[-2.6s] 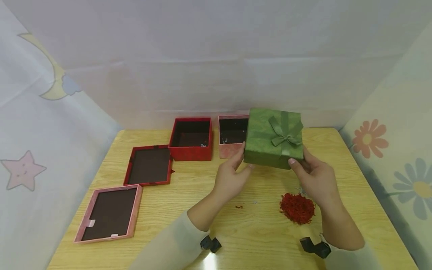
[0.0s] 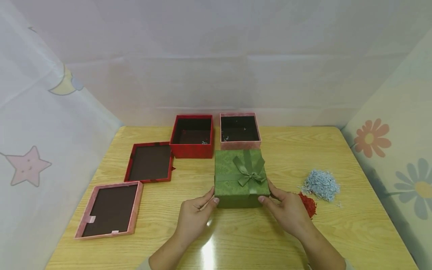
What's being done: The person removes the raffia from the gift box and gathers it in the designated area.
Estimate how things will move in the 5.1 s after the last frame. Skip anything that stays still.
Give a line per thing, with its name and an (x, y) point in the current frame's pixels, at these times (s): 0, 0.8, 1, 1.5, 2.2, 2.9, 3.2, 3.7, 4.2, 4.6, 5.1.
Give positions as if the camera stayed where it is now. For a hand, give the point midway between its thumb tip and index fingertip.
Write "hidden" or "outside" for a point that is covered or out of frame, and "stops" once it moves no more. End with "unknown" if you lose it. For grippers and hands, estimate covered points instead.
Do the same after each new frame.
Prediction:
green gift box base: (241, 197) (241, 180) stops
green lid with bow: (241, 173) (241, 170) (240, 168) (234, 172) (219, 169) (201, 178) (194, 181) (183, 188) (175, 195) (177, 198) (172, 204)
left hand: (212, 194) (209, 191) (207, 189) (201, 187) (187, 189) (168, 189) (161, 196) (153, 208) (146, 212) (150, 212) (149, 215)
right hand: (256, 187) (258, 184) (258, 181) (255, 182) (243, 184) (223, 194) (214, 197) (203, 198) (196, 202) (196, 204) (192, 209)

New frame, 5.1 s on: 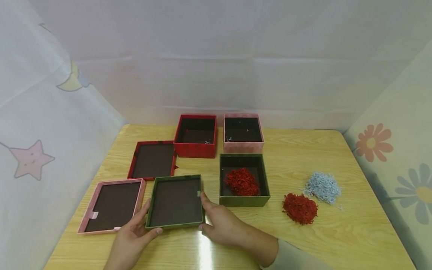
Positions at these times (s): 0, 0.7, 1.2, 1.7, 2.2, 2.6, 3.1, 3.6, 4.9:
left hand: (152, 212) (150, 215) (148, 212) (150, 208) (162, 202) (176, 197) (195, 189) (210, 186) (219, 184)
right hand: (195, 208) (192, 208) (191, 208) (192, 207) (193, 205) (201, 196) (215, 184) (227, 174) (222, 183)

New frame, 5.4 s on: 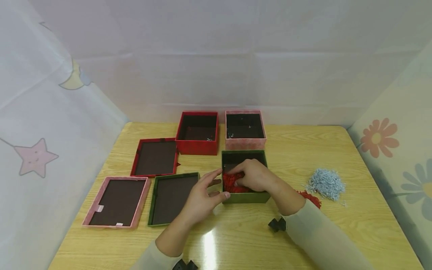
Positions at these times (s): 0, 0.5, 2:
red raffia bunch: (236, 181) (241, 177) (290, 172)
right hand: (225, 179) (233, 170) (284, 164)

